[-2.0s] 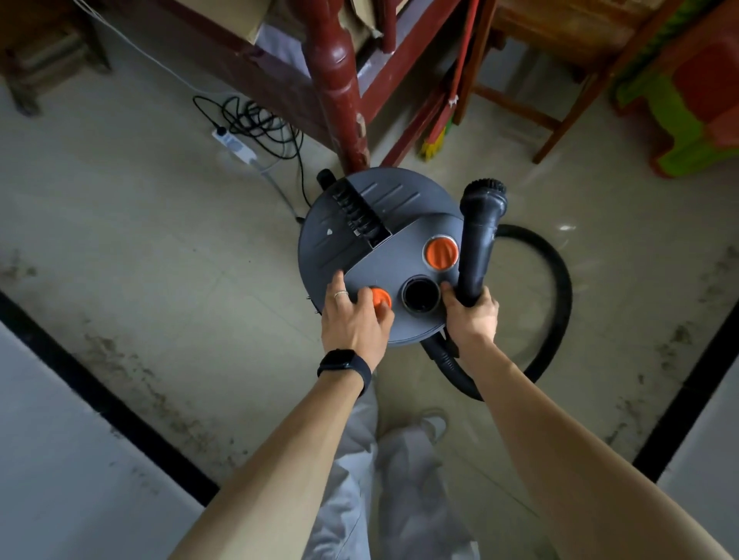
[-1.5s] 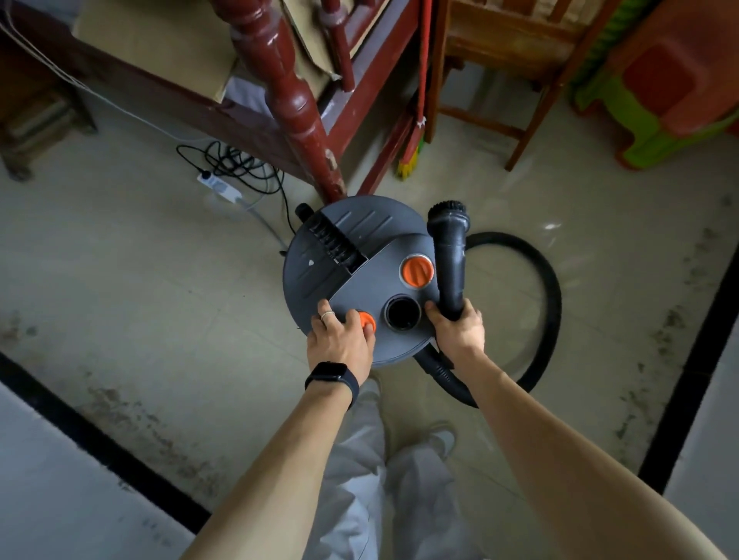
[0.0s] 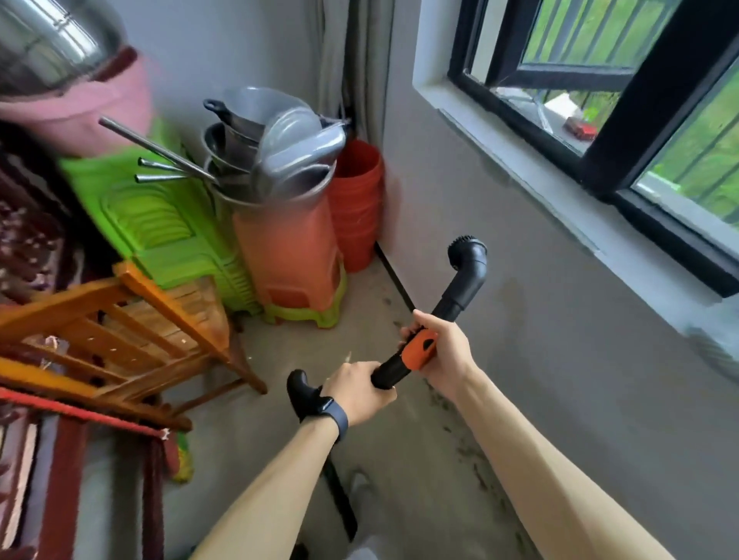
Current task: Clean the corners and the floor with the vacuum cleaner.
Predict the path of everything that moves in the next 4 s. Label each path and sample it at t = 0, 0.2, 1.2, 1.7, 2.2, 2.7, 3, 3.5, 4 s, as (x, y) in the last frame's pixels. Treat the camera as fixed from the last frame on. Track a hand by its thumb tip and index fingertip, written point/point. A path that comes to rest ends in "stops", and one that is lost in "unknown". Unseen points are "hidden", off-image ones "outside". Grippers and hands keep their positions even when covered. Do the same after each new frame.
black vacuum hose with orange-trimmed handle and brush nozzle: (410, 356) (394, 322) (372, 302) (360, 330) (362, 324) (365, 314) (362, 310) (364, 305) (365, 301)
left hand: (387, 390)/(389, 386) (372, 348)/(365, 350) (365, 308)/(361, 308) (354, 338)/(349, 335) (359, 333)/(356, 335) (364, 325)/(362, 325) (358, 322)/(354, 319) (361, 315)/(358, 313) (365, 309)/(361, 308)
right hand: (411, 316)/(420, 321) (408, 276)/(414, 283) (376, 288)/(381, 291) (363, 320)/(367, 323) (363, 312)/(368, 314) (362, 305)/(365, 304) (362, 298)/(364, 298) (365, 290)/(366, 293) (365, 285)/(368, 286)

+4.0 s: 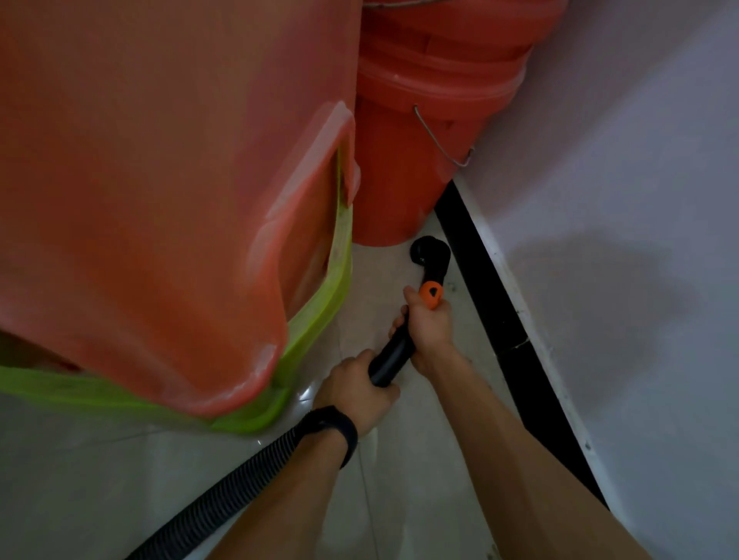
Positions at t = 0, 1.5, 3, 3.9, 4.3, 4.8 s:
black vacuum hose with orange-trimmed handle and brush nozzle: (396, 351) (393, 330) (342, 424) (414, 400) (406, 381) (378, 432)
left hand: (393, 384)/(383, 379) (406, 362)/(402, 352) (321, 476)/(314, 450) (388, 441)/(381, 416) (394, 423)/(383, 408) (352, 472)/(345, 450)
right hand: (406, 292)/(415, 298) (406, 268)/(422, 279) (364, 367)/(369, 361) (423, 347)/(425, 350) (415, 325)/(417, 331) (408, 371)/(410, 376)

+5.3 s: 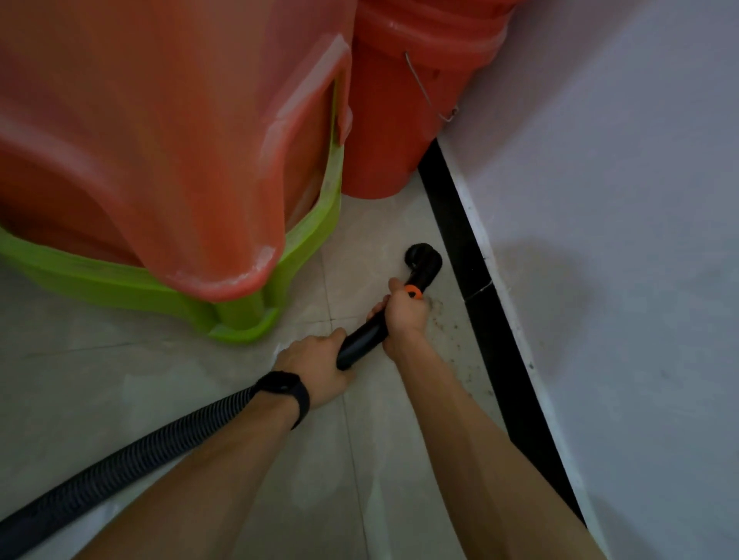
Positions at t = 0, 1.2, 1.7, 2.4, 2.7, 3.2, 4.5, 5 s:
black vacuum hose with orange-trimmed handle and brush nozzle: (369, 335) (375, 352) (383, 346) (327, 377) (296, 394) (344, 394) (372, 372) (354, 375)
left hand: (349, 366)/(343, 353) (366, 399)/(363, 388) (363, 380)/(359, 374) (301, 410)/(294, 398) (259, 427)/(256, 414) (310, 417)/(310, 396) (352, 413)/(352, 400) (322, 404)/(318, 383)
right hand: (387, 285)/(388, 294) (408, 303)/(429, 319) (409, 306)/(416, 313) (367, 334)/(376, 341) (346, 353)/(355, 361) (394, 356)/(393, 361) (414, 332)/(421, 347) (394, 338)/(397, 346)

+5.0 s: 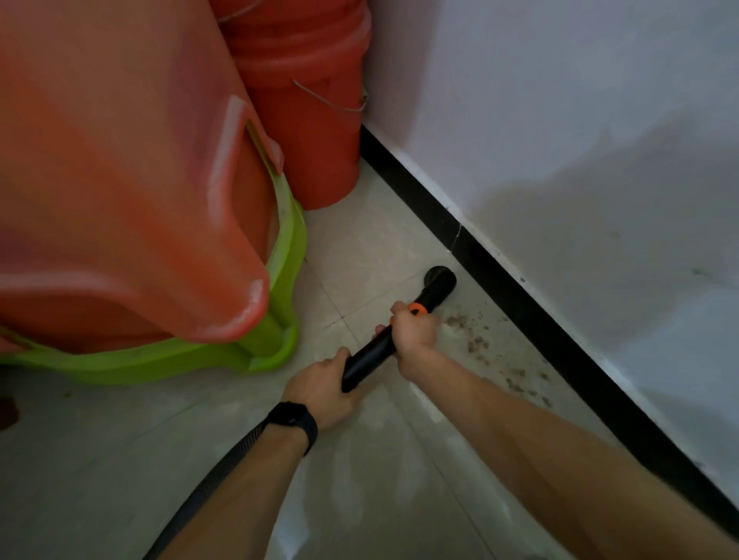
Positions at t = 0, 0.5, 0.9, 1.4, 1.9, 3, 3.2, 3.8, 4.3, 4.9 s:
black vacuum hose with orange-trimmed handle and brush nozzle: (374, 352) (332, 420) (361, 417) (398, 379) (363, 374) (397, 414) (403, 400) (385, 352) (353, 432) (381, 450)
left hand: (357, 385)/(347, 370) (313, 454)/(300, 445) (339, 444)/(329, 427) (375, 405)/(365, 391) (342, 403)/(335, 390) (376, 440)/(368, 423) (381, 427)/(376, 413) (368, 391)/(370, 380) (322, 461)/(314, 450) (353, 485)/(347, 469)
right hand: (395, 309)/(402, 314) (366, 367)/(381, 367) (393, 368)/(403, 371) (420, 336)/(425, 338) (392, 328)/(403, 331) (428, 367)/(438, 368) (435, 354)/(446, 358) (409, 306)/(428, 312) (391, 393)/(408, 396) (414, 405)/(426, 405)

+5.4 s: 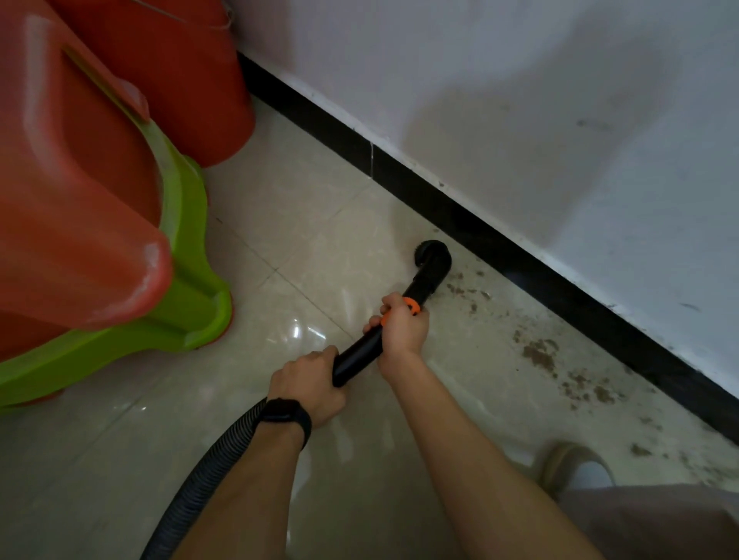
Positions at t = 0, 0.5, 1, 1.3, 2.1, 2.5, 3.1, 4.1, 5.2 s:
black vacuum hose with orange-trimmed handle and brush nozzle: (364, 350) (376, 329) (345, 305) (339, 332) (354, 402) (370, 377) (389, 353) (340, 362) (390, 366)
left hand: (338, 384)/(333, 372) (352, 357)/(346, 349) (332, 334)/(325, 329) (329, 358)/(316, 348) (336, 430)/(323, 414) (349, 405)/(337, 389) (366, 376)/(357, 356) (323, 387)/(307, 374) (369, 392)/(357, 374)
right hand: (382, 304)/(392, 301) (393, 286)/(402, 284) (370, 256)/(384, 257) (365, 282)/(379, 283) (379, 353)/(390, 353) (392, 332)/(403, 331) (409, 304)/(420, 310) (371, 311)/(382, 320) (417, 317)/(427, 323)

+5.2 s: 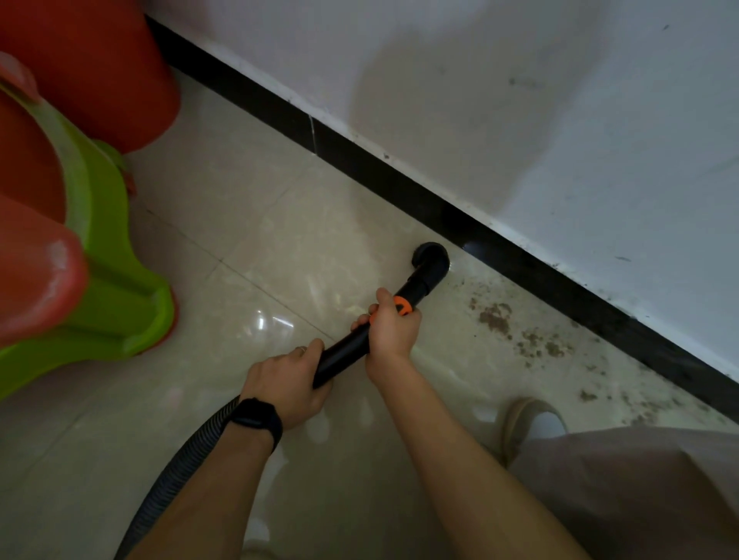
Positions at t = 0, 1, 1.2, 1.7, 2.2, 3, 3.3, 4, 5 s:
black vacuum hose with orange-trimmed handle and brush nozzle: (350, 348) (338, 354) (348, 411) (378, 421) (375, 371) (363, 355) (336, 379) (369, 367) (424, 336)
left hand: (331, 376)/(317, 360) (320, 385)/(305, 379) (323, 446)/(310, 435) (349, 453)/(337, 438) (356, 398)/(341, 392) (348, 378)/(329, 372) (317, 405)/(300, 399) (342, 388)/(333, 385) (403, 386)/(389, 381)
right hand: (373, 295)/(384, 300) (365, 300)/(376, 308) (386, 355)/(394, 365) (409, 365)/(420, 377) (407, 313)/(418, 325) (398, 306)/(413, 313) (377, 332)/(388, 341) (411, 323)/(422, 331) (447, 293)/(458, 302)

